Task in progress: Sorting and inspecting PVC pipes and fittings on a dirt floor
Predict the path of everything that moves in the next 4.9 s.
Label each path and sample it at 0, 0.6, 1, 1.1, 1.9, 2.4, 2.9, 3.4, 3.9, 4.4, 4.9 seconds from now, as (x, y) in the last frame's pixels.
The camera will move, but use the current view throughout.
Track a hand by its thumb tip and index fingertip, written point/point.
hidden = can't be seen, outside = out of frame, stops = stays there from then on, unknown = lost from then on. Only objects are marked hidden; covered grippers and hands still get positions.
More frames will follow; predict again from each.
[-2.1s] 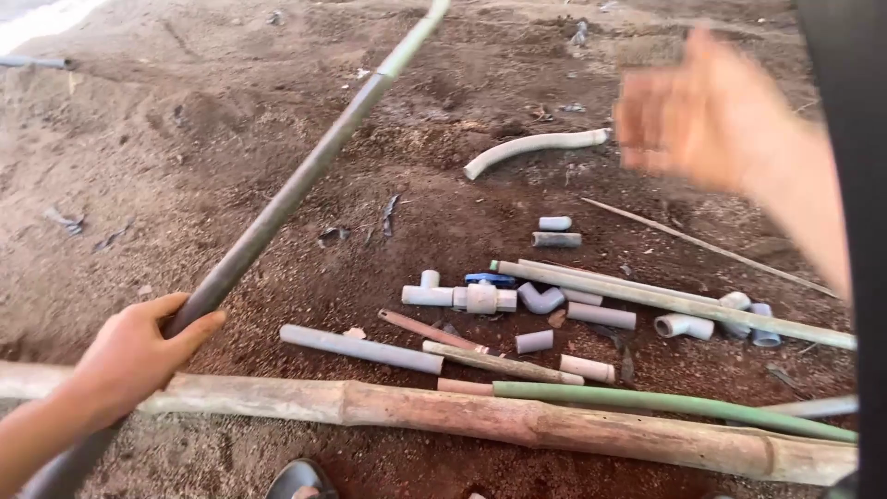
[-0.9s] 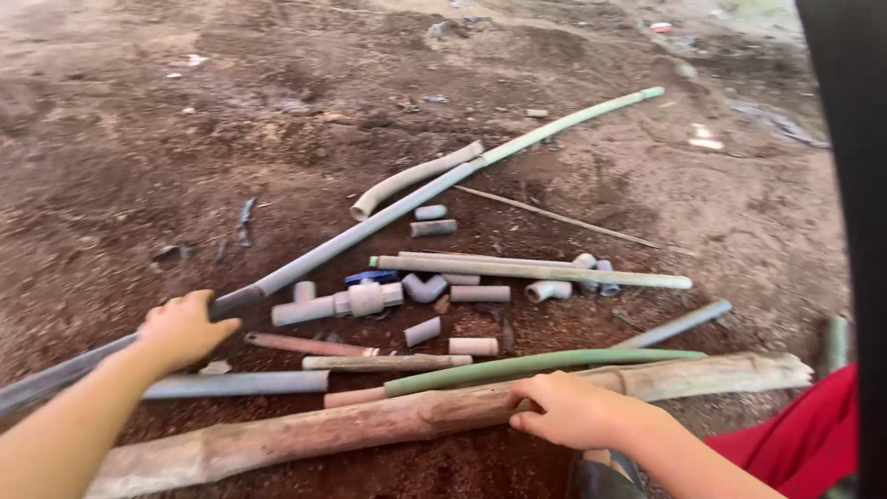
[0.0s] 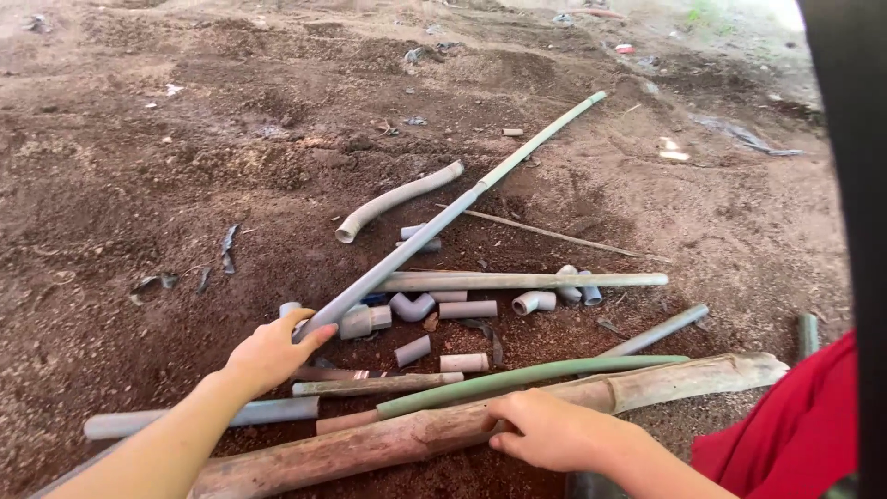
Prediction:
long joined grey and pale PVC pipe: (388, 266) (392, 285) (392, 329) (389, 329) (395, 330) (375, 377) (353, 432) (359, 410) (263, 407) (118, 396) (88, 394)
left hand: (331, 335)/(309, 319) (338, 350)/(329, 336) (338, 380)/(320, 370) (336, 381)/(319, 366) (261, 354)/(258, 330) (74, 369)/(106, 381) (49, 407)/(59, 401) (51, 363)/(61, 370) (33, 372)/(33, 384) (217, 405)/(197, 390) (240, 376)/(253, 363)
right hand: (505, 441)/(497, 437) (487, 396)/(472, 362) (471, 366)/(464, 290) (473, 361)/(464, 283) (496, 342)/(489, 320) (428, 384)/(419, 356) (407, 441)/(447, 458) (381, 431)/(427, 437) (414, 424)/(398, 366) (441, 410)/(463, 389) (418, 413)/(435, 385)

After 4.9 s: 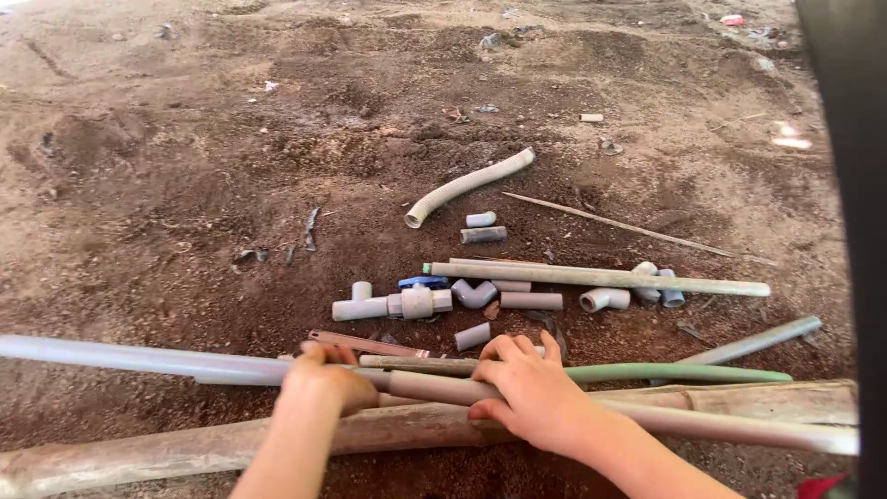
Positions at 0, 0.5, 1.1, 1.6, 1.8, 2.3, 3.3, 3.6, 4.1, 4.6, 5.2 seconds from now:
long joined grey and pale PVC pipe: (180, 363) (202, 373) (170, 373) (126, 379) (135, 383) (133, 358) (289, 367) (283, 358) (313, 370) (305, 396) (283, 389)
left hand: (305, 359)/(316, 348) (34, 379)/(87, 359) (74, 362)/(106, 357) (130, 358)/(153, 352) (135, 361)/(160, 359) (160, 337)/(189, 339) (449, 342)/(476, 380) (450, 356)/(435, 322) (478, 361)/(479, 313) (463, 399)/(481, 363) (455, 384)/(469, 354)
right hand: (471, 411)/(489, 385) (566, 383)/(587, 362) (541, 381)/(563, 381) (562, 404)/(573, 404) (590, 410)/(580, 412) (577, 374)/(580, 367) (502, 366)/(540, 371) (505, 364)/(547, 361) (517, 344)/(552, 326) (493, 371)/(516, 358) (594, 359)/(589, 349)

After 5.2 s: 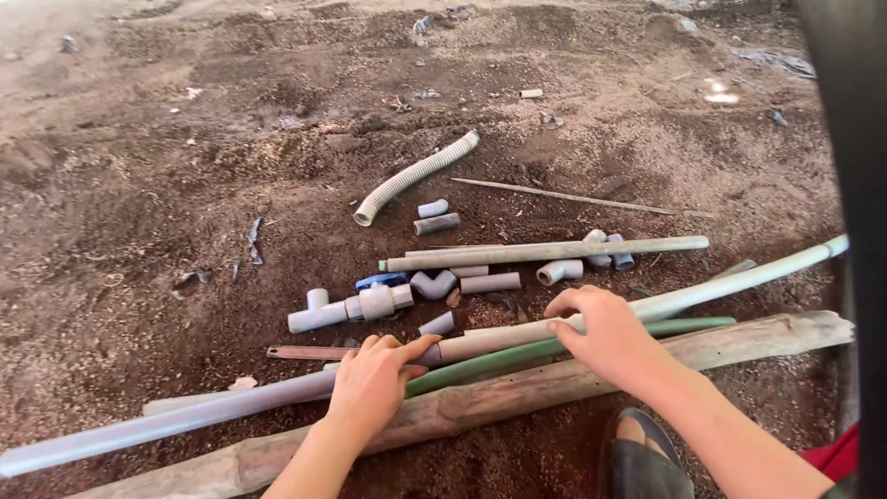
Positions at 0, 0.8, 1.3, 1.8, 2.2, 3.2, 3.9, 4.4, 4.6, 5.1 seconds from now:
long joined grey and pale PVC pipe: (243, 402) (242, 406) (240, 412) (237, 419) (268, 396) (257, 376) (242, 388) (272, 348) (272, 334) (267, 343)
dark rubber strip: (516, 306) (516, 306) (516, 306) (501, 288) (482, 293) hidden hidden (498, 351) (500, 360) (506, 323)
left hand: (424, 372)/(436, 340) (444, 369)/(441, 346) (438, 375)/(430, 356) (444, 379)/(430, 364) (463, 366)/(450, 350) (499, 344)/(468, 313) (478, 345)/(468, 318) (479, 305)/(484, 269) (472, 288)/(478, 255) (472, 295)/(480, 262)
right hand: (556, 330)/(552, 320) (539, 357)/(532, 353) (513, 316)/(528, 320) (506, 301)/(515, 310) (484, 308)/(490, 324) (617, 315)/(613, 295) (590, 301)/(596, 282) (516, 332)/(503, 343) (500, 348)/(501, 361) (519, 334)/(497, 318)

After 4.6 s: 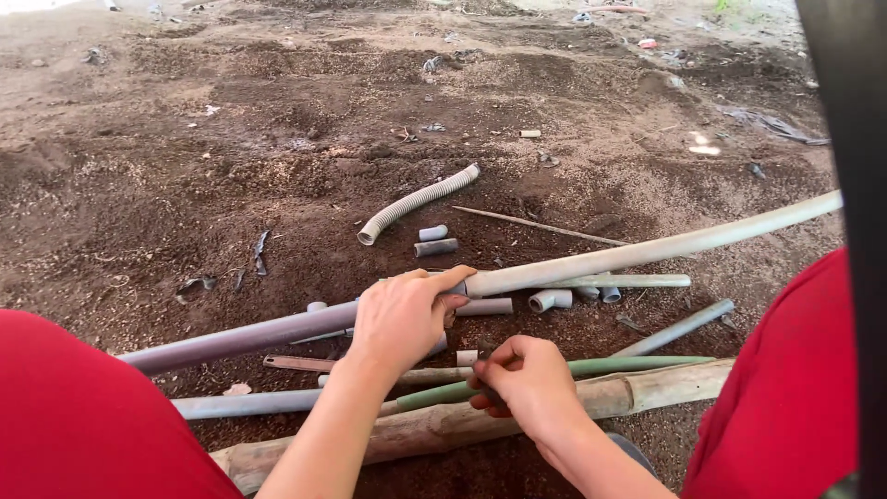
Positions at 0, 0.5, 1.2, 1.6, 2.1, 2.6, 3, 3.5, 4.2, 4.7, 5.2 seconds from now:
long joined grey and pale PVC pipe: (270, 333) (265, 341) (261, 346) (257, 351) (256, 366) (263, 371) (261, 378) (257, 367) (269, 356) (255, 366) (258, 362)
dark rubber strip: (482, 369) (490, 336) (492, 336) (459, 338) (466, 353) (463, 342) (466, 346) (463, 326) (464, 315) (432, 333) (462, 328)
left hand: (460, 302)/(467, 271) (460, 308)/(469, 278) (457, 313)/(462, 285) (459, 318)/(452, 305) (465, 340)/(440, 310) (461, 350)/(429, 346) (462, 362)/(451, 324) (457, 344)/(452, 318) (455, 323)/(454, 303) (436, 331)/(431, 308) (454, 330)/(449, 321)
right hand: (483, 360)/(483, 372) (502, 349)/(482, 334) (486, 347)/(466, 349) (473, 335)/(456, 338) (475, 340)/(472, 333) (466, 351)/(466, 343) (468, 354)/(466, 348) (473, 348)/(464, 350) (478, 347)/(459, 359) (487, 353)/(472, 376) (470, 354)/(466, 346)

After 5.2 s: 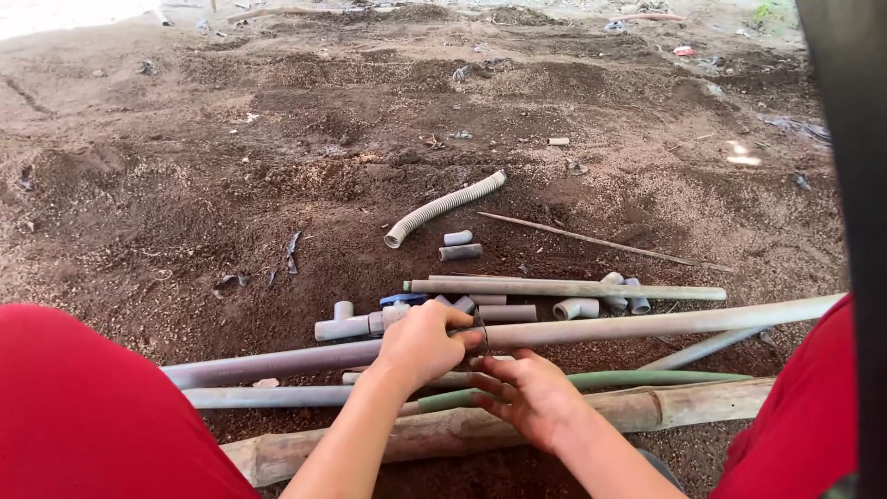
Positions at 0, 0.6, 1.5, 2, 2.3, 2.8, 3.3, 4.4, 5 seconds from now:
long joined grey and pale PVC pipe: (284, 363) (283, 372) (282, 371) (296, 378) (297, 378) (242, 355) (280, 382) (232, 309) (186, 339)
left hand: (474, 339)/(469, 329) (474, 353)/(471, 334) (474, 351)/(479, 336) (480, 385)/(486, 345) (489, 364)/(480, 342) (432, 333)/(426, 312) (457, 363)/(452, 345) (391, 279)/(386, 257) (394, 305)/(396, 280)
right hand: (489, 362)/(486, 355) (491, 364)/(477, 365) (499, 358)/(487, 363) (522, 345)/(499, 371) (526, 330)/(501, 368) (514, 424)/(518, 447) (582, 461)/(593, 489) (526, 410)/(548, 386) (547, 366)/(553, 364)

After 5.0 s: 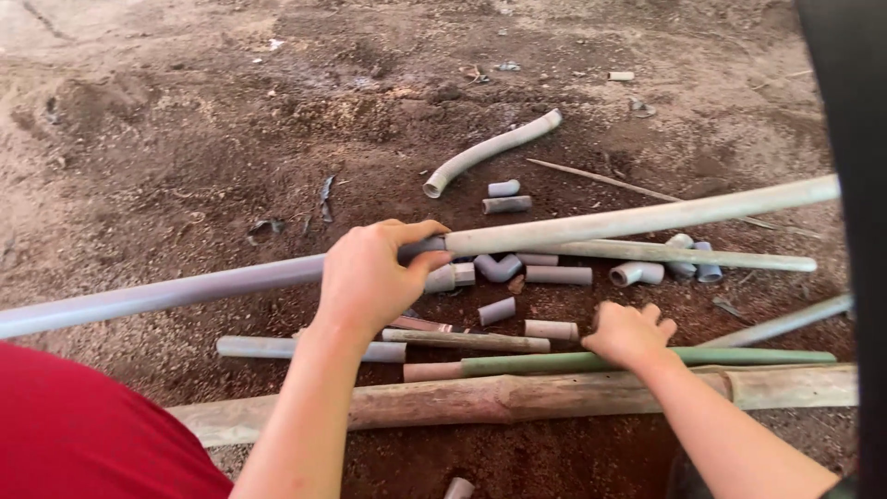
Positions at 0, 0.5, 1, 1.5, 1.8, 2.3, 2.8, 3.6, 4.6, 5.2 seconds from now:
long joined grey and pale PVC pipe: (222, 284) (229, 283) (288, 283) (345, 320) (343, 321) (341, 322) (341, 323) (335, 320) (324, 313) (319, 313)
dark rubber strip: hidden (571, 333) (561, 222) (603, 289) (585, 270) (579, 275) (578, 291) (577, 289) stops
curved green pipe: (649, 358) (646, 348) (673, 354) stops
left hand: (438, 262)/(440, 234) (447, 262)/(446, 236) (499, 267)/(500, 241) (577, 314)/(581, 287) (576, 316)/(576, 284) (576, 317)/(564, 253) (571, 316)/(575, 286) (569, 307)/(567, 283) (561, 299)/(558, 286) (552, 300)/(561, 283)
right hand: (588, 334)/(594, 332) (592, 327)/(595, 327) (581, 249)/(584, 253) (633, 278)/(637, 259) (611, 279)/(600, 255) (607, 283)/(589, 275) (592, 295)/(580, 294) (592, 294)/(590, 313) (573, 314)/(559, 317) (576, 313)/(565, 314)

